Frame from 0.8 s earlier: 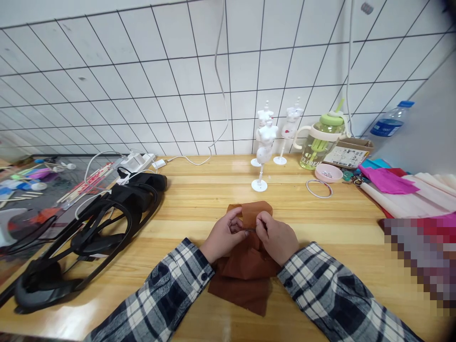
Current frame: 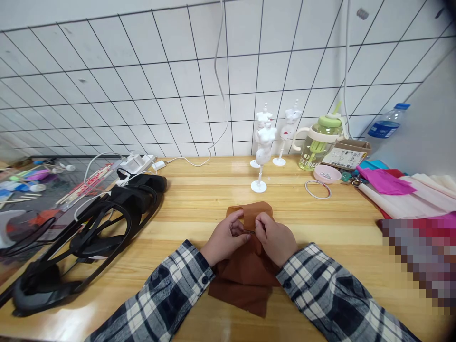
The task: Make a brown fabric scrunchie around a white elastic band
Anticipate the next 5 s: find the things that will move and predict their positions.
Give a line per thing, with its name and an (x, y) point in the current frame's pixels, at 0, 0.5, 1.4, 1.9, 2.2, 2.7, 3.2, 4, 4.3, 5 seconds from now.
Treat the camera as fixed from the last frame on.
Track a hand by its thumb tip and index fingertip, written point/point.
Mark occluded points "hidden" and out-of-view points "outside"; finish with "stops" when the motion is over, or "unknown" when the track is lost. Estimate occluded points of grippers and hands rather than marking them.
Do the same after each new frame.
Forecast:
brown fabric rectangle: (251, 216) (255, 222) (241, 228) (253, 225) (247, 230) (249, 228) (244, 223) (249, 229) (245, 226) (246, 218)
folded brown fabric piece: (243, 282) (247, 287) (203, 186) (193, 193) stops
black thread snips: hidden (277, 218) (252, 226) (270, 214) (264, 213) (264, 207) (264, 207) (267, 204) (277, 197) (277, 197)
thin white tape roll: (317, 190) (317, 190) (317, 190) (317, 190) (317, 190) (314, 185) (285, 197) (278, 199) (282, 195) (282, 195)
left hand: (252, 238)/(246, 213) (254, 264)/(256, 246) (198, 196)/(200, 180) (240, 242)/(247, 218) (238, 245)/(244, 222) (235, 230)/(241, 212) (256, 272)/(267, 236) (239, 246)/(247, 224) (239, 251)/(239, 235) (237, 247)/(235, 231)
right hand: (259, 222)/(259, 227) (269, 218)/(264, 214) (257, 229)/(247, 222) (272, 218)/(264, 209) (267, 214)/(264, 209) (298, 193)/(296, 186) (278, 204)/(281, 203) (275, 206)/(273, 203) (256, 239)/(259, 231) (265, 231)/(256, 227)

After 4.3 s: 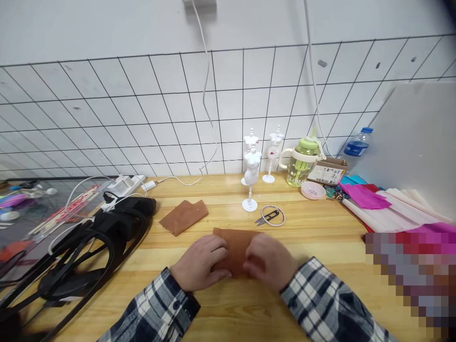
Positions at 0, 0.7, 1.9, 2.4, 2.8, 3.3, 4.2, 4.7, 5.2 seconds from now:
brown fabric rectangle: (237, 250) (239, 240) (241, 241) (239, 240) (239, 239) (240, 236) (235, 237) (230, 233) (231, 232)
left hand: (232, 279)/(232, 261) (230, 275)/(227, 257) (228, 256)/(220, 257) (257, 304)/(264, 259) (270, 308)/(257, 255) (265, 315)/(258, 256) (259, 294)/(251, 250) (257, 289)/(247, 247) (253, 285)/(246, 246)
right hand: (249, 264)/(251, 255) (258, 254)/(249, 250) (252, 252)/(256, 253) (256, 252)/(255, 253) (257, 254)/(256, 254) (266, 258)/(254, 242) (270, 249)/(251, 233) (251, 269)/(247, 241) (247, 277)/(240, 245)

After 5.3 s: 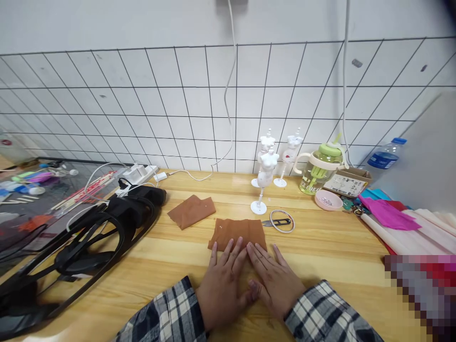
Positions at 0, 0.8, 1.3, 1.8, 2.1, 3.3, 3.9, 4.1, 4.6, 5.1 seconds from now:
brown fabric rectangle: (238, 233) (241, 235) (236, 231) (241, 240) (243, 238) (246, 240) (250, 239) stops
black thread snips: (278, 222) (278, 222) (278, 222) (278, 222) (272, 224) (257, 234) stops
thin white tape roll: (282, 220) (282, 220) (282, 220) (282, 220) (282, 220) (282, 220) (282, 220) (311, 220) (266, 236) (238, 245)
left hand: (254, 290)/(250, 249) (232, 278)/(230, 244) (221, 252)/(229, 242) (227, 253)/(228, 257) (221, 254)/(231, 259) (255, 293)/(257, 259) (231, 251)/(225, 254) (226, 245)/(225, 247) (235, 253)/(238, 230) (237, 268)/(250, 255)
right hand: (249, 285)/(245, 251) (254, 276)/(250, 250) (256, 244)/(253, 226) (252, 267)/(251, 254) (276, 231)/(273, 230) (260, 231)/(254, 229) (286, 232)/(287, 234) (304, 234)/(307, 225) (276, 239)/(273, 239) (248, 264)/(258, 233)

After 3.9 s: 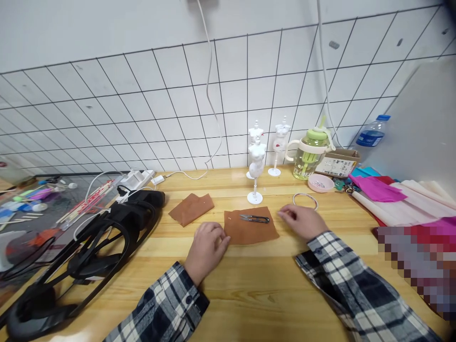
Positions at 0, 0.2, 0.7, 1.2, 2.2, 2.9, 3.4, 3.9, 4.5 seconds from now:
thin white tape roll: (305, 201) (303, 203) (260, 222) (232, 231) (231, 240) (231, 236) (230, 237) (227, 234) (214, 224)
left hand: (230, 239)/(225, 243) (225, 234)/(225, 237) (232, 240)/(233, 220) (236, 253)/(247, 240) (224, 244)/(222, 227) (241, 251)/(239, 252) (242, 253)/(241, 253) (238, 249)/(238, 250) (218, 234)/(221, 236)
right hand: (281, 217)/(282, 219) (298, 217)/(301, 209) (271, 224)/(269, 225) (244, 248)/(251, 219) (242, 251)/(238, 251) (244, 243)/(249, 232) (245, 245)/(249, 241) (249, 241)/(244, 234) (263, 230)/(258, 231)

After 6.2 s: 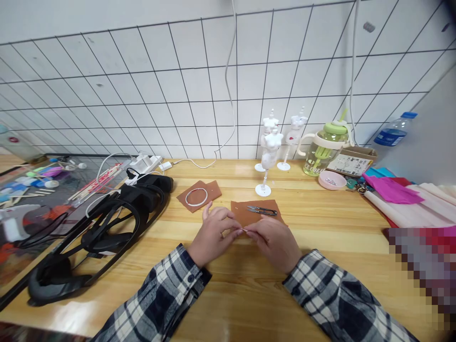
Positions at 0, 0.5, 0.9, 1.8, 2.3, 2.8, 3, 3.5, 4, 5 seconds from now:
left hand: (241, 229)/(244, 227) (232, 225)/(236, 224) (230, 230)/(234, 226) (235, 230)/(234, 225) (236, 233)/(233, 225) (233, 235)/(233, 226) (232, 232)/(234, 224) (236, 237)/(238, 228) (238, 236)/(237, 228) (257, 282)/(251, 238)
right hand: (252, 231)/(246, 229) (244, 225)/(247, 234) (240, 226)/(242, 236) (241, 228)/(242, 238) (240, 229)/(243, 237) (247, 228)/(253, 237) (248, 231)/(255, 240) (250, 232)/(256, 238) (250, 232)/(255, 237) (256, 230)/(262, 236)

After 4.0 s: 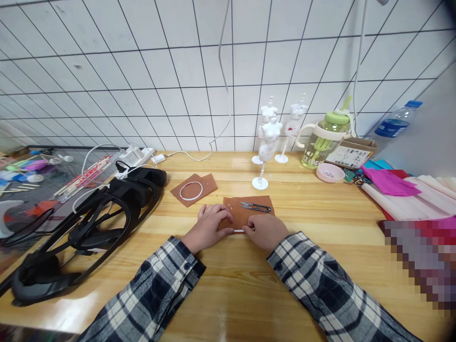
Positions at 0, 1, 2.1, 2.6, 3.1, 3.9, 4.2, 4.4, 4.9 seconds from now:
thin white tape roll: (191, 191) (191, 191) (191, 191) (190, 192) (187, 188) (247, 211) (244, 211) (240, 212) (240, 212)
left hand: (233, 231)/(232, 222) (252, 276)/(246, 232) (247, 264)/(245, 225) (192, 201)/(190, 200) (188, 188)/(195, 194) (249, 232)/(257, 229) (245, 228)/(251, 229) (244, 227)/(251, 227) (246, 227)/(249, 224)
right hand: (245, 226)/(251, 232) (251, 225)/(258, 230) (260, 222)/(271, 225) (254, 232)/(246, 215) (252, 223)/(251, 206) (248, 229)/(252, 211) (250, 227)/(254, 216) (250, 226)/(253, 220) (252, 223)/(254, 207)

